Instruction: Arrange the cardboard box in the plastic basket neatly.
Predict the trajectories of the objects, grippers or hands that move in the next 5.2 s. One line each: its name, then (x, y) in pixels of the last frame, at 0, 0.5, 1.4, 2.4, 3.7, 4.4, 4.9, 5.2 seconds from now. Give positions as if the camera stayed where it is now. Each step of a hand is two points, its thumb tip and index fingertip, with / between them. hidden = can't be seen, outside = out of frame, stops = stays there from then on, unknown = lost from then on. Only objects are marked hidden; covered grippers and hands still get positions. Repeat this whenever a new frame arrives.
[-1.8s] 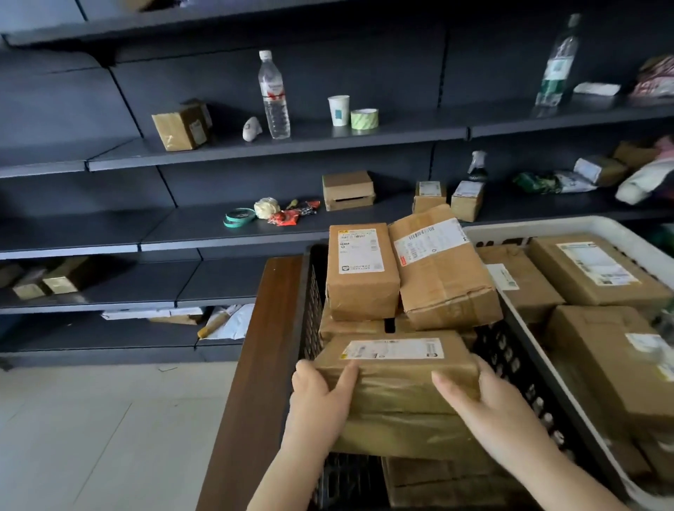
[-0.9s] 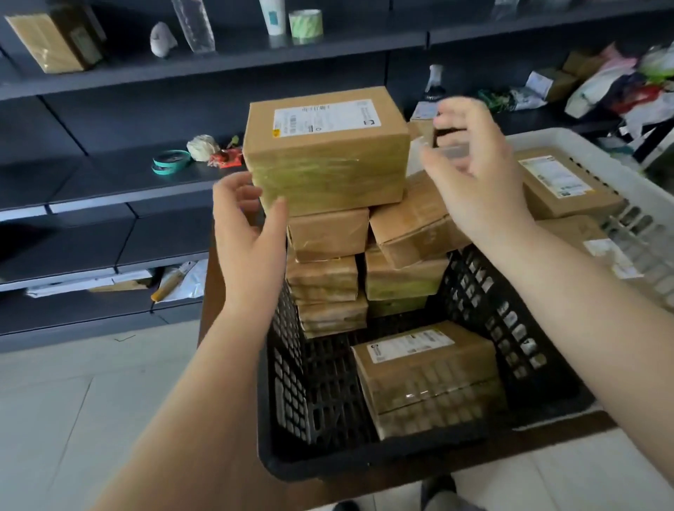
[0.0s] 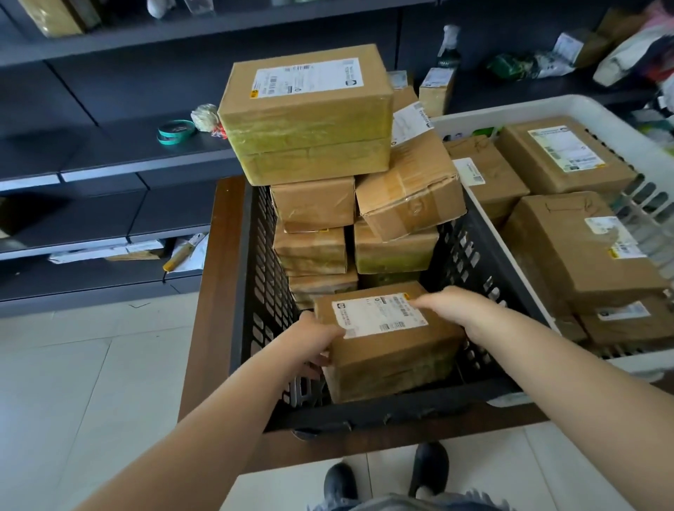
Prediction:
large cardboard box with yellow tape: (309, 114) (309, 114) (309, 114) (282, 126) (375, 306) (399, 307) (430, 309) (427, 301)
brown cardboard box with white label: (388, 339) (371, 342) (417, 315) (417, 315) hidden hidden hidden hidden
left hand: (345, 329)/(324, 321) (336, 332)/(322, 315) (381, 281)/(387, 273) (272, 123)/(247, 136) (339, 271)/(317, 273) (376, 260)/(372, 269) (405, 312)/(398, 297) (399, 297)/(389, 284)
right hand: (403, 301)/(417, 305) (394, 317)/(416, 338) (408, 211)/(392, 217) (326, 71)/(329, 67) (386, 267)/(389, 271) (413, 256)/(426, 263) (427, 298)/(472, 251) (415, 271)/(448, 235)

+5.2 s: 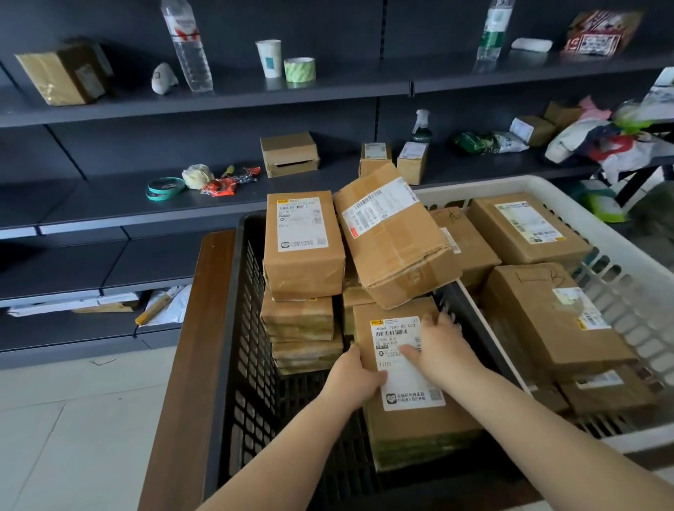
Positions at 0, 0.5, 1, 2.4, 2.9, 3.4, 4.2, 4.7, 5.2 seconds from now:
worn cardboard box with red-marked label: (395, 234) (398, 231) (412, 230) (303, 429) (308, 419) (313, 417) (324, 413) (320, 434) (320, 434)
small cardboard box with white label: (302, 242) (302, 242) (302, 242) (302, 242) (302, 242) (302, 242) (302, 242) (302, 242) (296, 278)
left hand: (384, 372)/(375, 355) (368, 267)/(351, 263) (354, 255)/(354, 260) (261, 341)/(250, 356) (291, 356)/(275, 358) (295, 382)/(277, 371) (315, 420)/(314, 383) (262, 235)/(245, 224) (293, 285)/(261, 275)
right hand: (400, 343)/(430, 306) (431, 225)/(436, 208) (441, 245)/(449, 225) (292, 356)/(310, 321) (302, 362)/(326, 350) (307, 382)/(320, 360) (335, 432)/(335, 387) (337, 239)/(339, 223) (306, 287)/(344, 254)

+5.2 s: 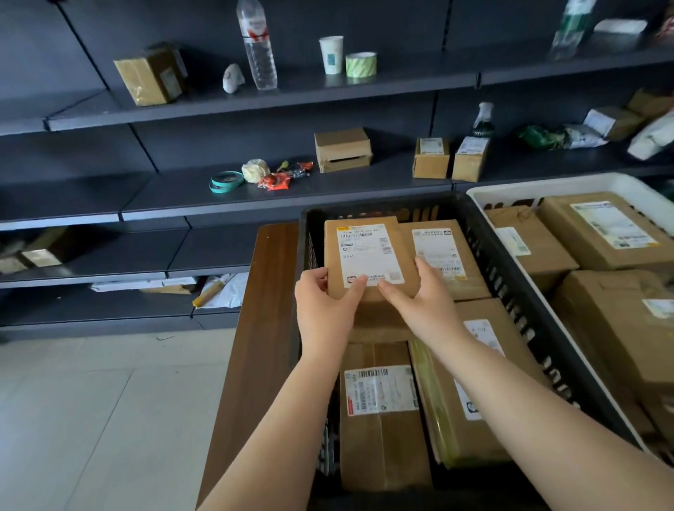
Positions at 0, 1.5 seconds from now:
small cardboard box with white label: (370, 269) (382, 369)
left hand: (363, 276)/(331, 265) (378, 390)/(350, 333)
right hand: (375, 279)/(411, 248) (420, 378)/(444, 321)

